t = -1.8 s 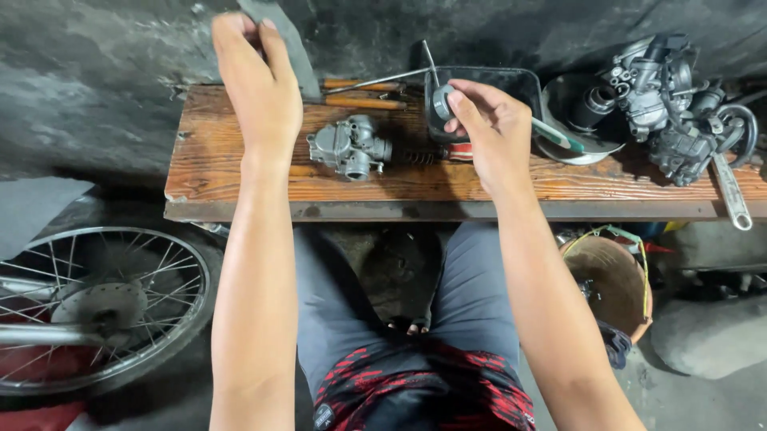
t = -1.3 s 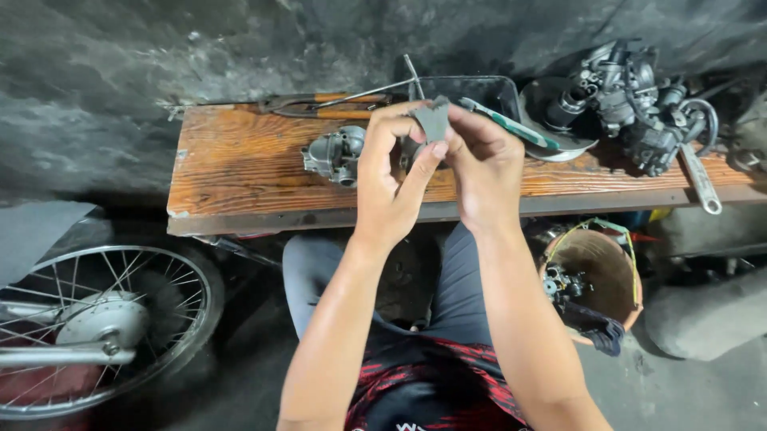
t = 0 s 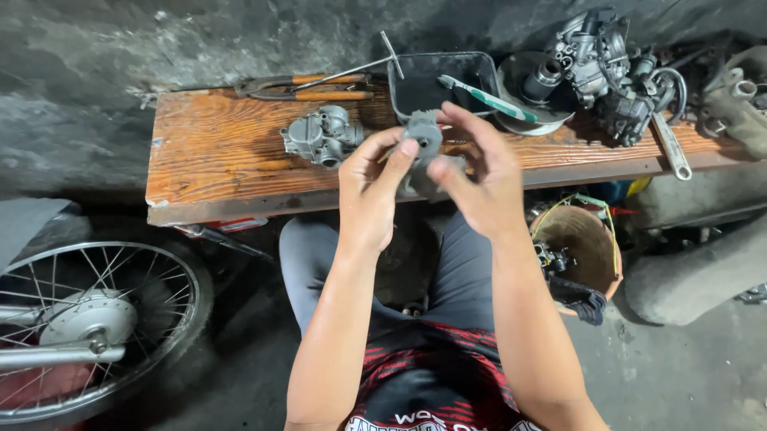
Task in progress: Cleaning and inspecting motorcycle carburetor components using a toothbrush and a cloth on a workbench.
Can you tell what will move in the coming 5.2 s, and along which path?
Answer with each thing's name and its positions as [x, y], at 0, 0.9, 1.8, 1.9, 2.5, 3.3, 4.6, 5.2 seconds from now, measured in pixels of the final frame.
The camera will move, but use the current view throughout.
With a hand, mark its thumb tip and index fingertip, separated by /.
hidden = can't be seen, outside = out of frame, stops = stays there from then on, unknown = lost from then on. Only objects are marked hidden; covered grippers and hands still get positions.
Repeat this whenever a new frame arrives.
grey cloth rag: [419, 174] [440, 165] [448, 162] [446, 161] [448, 160] [440, 100] [458, 74] [456, 101]
round metal carburetor cap: [422, 141] [427, 142] [431, 144] [429, 143] [428, 150] [423, 87] [432, 70] [437, 95]
left hand: [412, 139]/[414, 128] [425, 153]/[424, 149] [428, 155]/[425, 133] [424, 155]/[422, 136] [421, 159]/[419, 145] [413, 96]/[412, 81] [427, 78]/[421, 52] [446, 112]/[429, 73]
right hand: [422, 163]/[443, 107] [433, 150]/[444, 127] [448, 150]/[454, 130] [453, 151]/[458, 131] [439, 160]/[451, 144] [435, 94]/[443, 79] [463, 64]/[460, 45] [464, 84]/[452, 73]

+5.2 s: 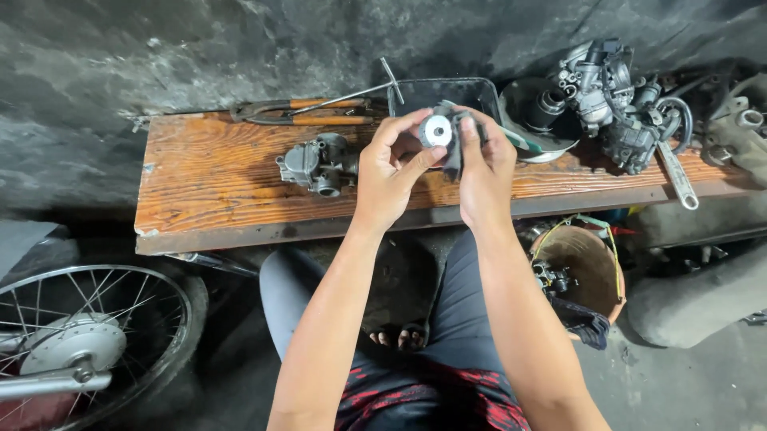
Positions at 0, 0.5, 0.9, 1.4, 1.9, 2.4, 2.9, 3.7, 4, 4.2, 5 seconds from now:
grey cloth rag: [457, 134] [439, 146] [456, 151] [460, 151] [454, 136] [465, 127] [469, 138] [457, 140] [455, 141] [455, 140] [470, 164]
round metal carburetor cap: [436, 131] [420, 139] [434, 154] [438, 148] [433, 142] [437, 142] [446, 153] [452, 164] [446, 162] [446, 161] [444, 171]
left hand: [446, 148]/[428, 107] [430, 148]/[418, 140] [445, 173]/[426, 138] [441, 163]/[432, 123] [442, 158]/[427, 115] [439, 159]/[425, 115] [453, 170]/[450, 117] [457, 183]/[444, 151] [456, 180]/[444, 139] [448, 177]/[436, 132] [445, 186]/[441, 176]
right hand: [465, 118]/[452, 106] [431, 157]/[433, 131] [445, 142]/[449, 124] [443, 146]/[449, 135] [441, 137]/[449, 122] [465, 124]/[467, 98] [448, 142]/[439, 121] [492, 136]/[444, 137] [489, 134]/[440, 134] [485, 143]/[444, 168] [469, 149]/[448, 179]

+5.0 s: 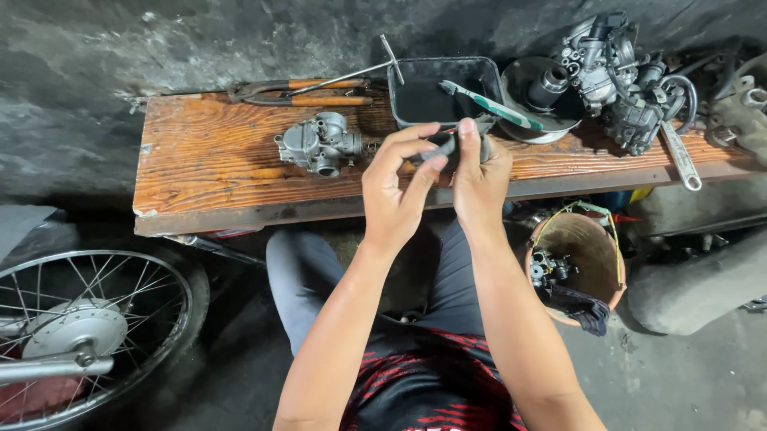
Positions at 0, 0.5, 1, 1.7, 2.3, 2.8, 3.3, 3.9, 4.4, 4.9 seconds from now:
grey cloth rag: [470, 141] [470, 131] [455, 155] [447, 168] [449, 146] [454, 149] [445, 187] [446, 160] [453, 185] [481, 143]
round metal carburetor cap: [443, 146] [412, 151] [427, 156] [424, 159] [419, 150] [415, 145] [422, 156] [422, 142] [425, 146] [418, 145]
left hand: [445, 159]/[441, 149] [439, 168]/[401, 127] [444, 179]/[425, 130] [437, 180]/[425, 142] [435, 165]/[407, 123] [424, 164]/[407, 125] [428, 173]/[417, 135] [431, 160]/[424, 127] [432, 164]/[418, 115] [410, 156]/[411, 117]
right hand: [470, 125]/[448, 157] [473, 140]/[476, 118] [440, 173]/[442, 136] [428, 164]/[434, 152] [432, 136]/[438, 124] [448, 144]/[451, 131] [433, 155]/[432, 165] [434, 154]/[430, 141] [441, 149]/[439, 153] [502, 130]/[496, 109]

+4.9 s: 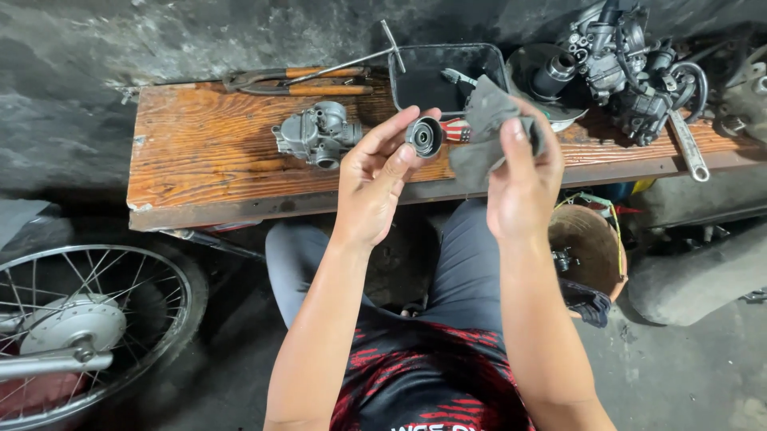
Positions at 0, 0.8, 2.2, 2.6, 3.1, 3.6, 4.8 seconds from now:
grey cloth rag: [489, 134] [444, 171] [331, 198] [240, 184] [200, 83] [277, 80] [258, 81]
round metal carburetor cap: [423, 136] [452, 140] [327, 148] [410, 140] [462, 148] [459, 148] [396, 139]
left hand: [415, 148]/[416, 107] [456, 186]/[443, 167] [342, 199]/[325, 143] [257, 196]/[242, 164] [216, 81]/[191, 63] [273, 73]/[279, 61] [340, 157]/[325, 111]
right hand: [511, 120]/[505, 99] [466, 134]/[456, 136] [343, 145]/[325, 143] [422, 129]/[416, 125] [457, 137]/[447, 140] [470, 152]/[448, 139] [386, 148]/[396, 127]

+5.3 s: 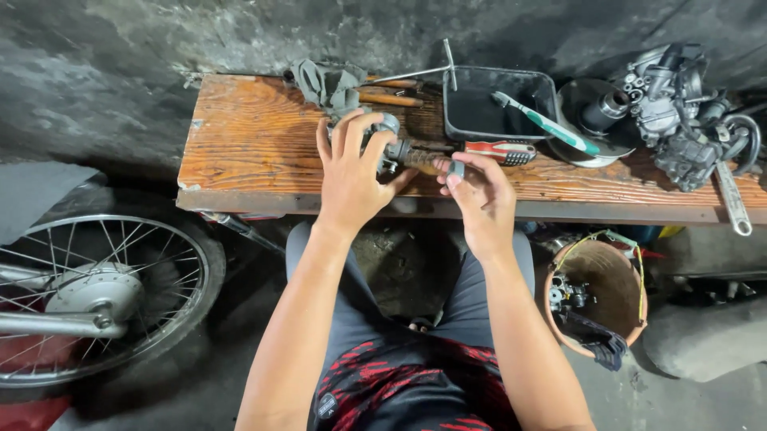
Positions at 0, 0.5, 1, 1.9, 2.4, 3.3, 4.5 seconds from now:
round metal carburetor cap: [457, 170] [462, 160] [438, 159] [441, 158] [440, 157] [427, 165] [431, 167]
small silver carburetor body with spring: [376, 141] [369, 132] [367, 132] [372, 139] [380, 146] [389, 158] [398, 162]
left hand: [414, 167]/[393, 142] [415, 155]/[418, 148] [413, 154]/[415, 145] [404, 176]/[343, 85] [405, 174]/[369, 119] [417, 191]/[382, 136] [431, 193]/[390, 139]
right hand: [449, 176]/[453, 157] [452, 166]/[457, 146] [429, 173]/[440, 144] [436, 176]/[445, 143] [434, 174]/[448, 142] [425, 179]/[434, 147] [428, 183]/[436, 150]

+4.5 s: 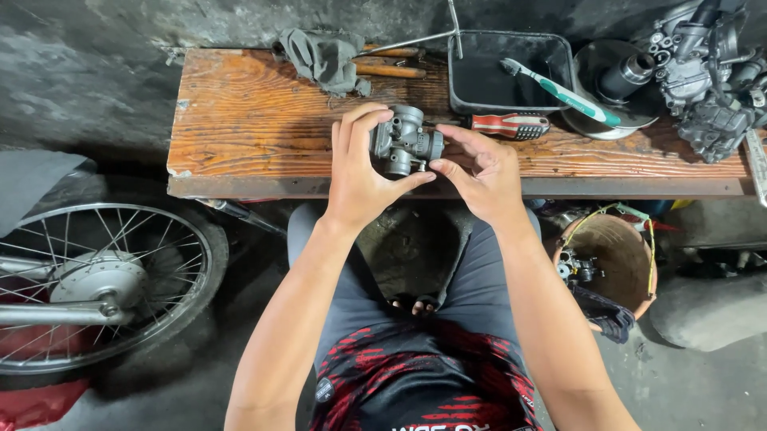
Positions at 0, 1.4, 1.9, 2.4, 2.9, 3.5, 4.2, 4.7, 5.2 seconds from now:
round metal carburetor cap: [436, 145] [438, 148] [437, 149] [437, 150] [435, 151] [439, 150] [437, 152] [444, 152] [452, 156]
small silver carburetor body with spring: [400, 141] [400, 145] [402, 145] [402, 145] [402, 144] [402, 145] [404, 149] [409, 151] [415, 158]
left hand: [436, 174]/[391, 116] [432, 178]/[386, 120] [435, 176]/[389, 120] [434, 174]/[391, 121] [433, 176]/[389, 121] [433, 174]/[391, 121] [434, 178]/[392, 127] [440, 181]/[394, 128] [452, 187]/[403, 136]
right hand: [432, 162]/[440, 127] [432, 166]/[444, 135] [433, 167]/[442, 136] [432, 168]/[442, 135] [430, 169]/[440, 139] [437, 167]/[448, 136] [439, 163]/[448, 136] [437, 164]/[448, 136] [449, 153]/[444, 143]

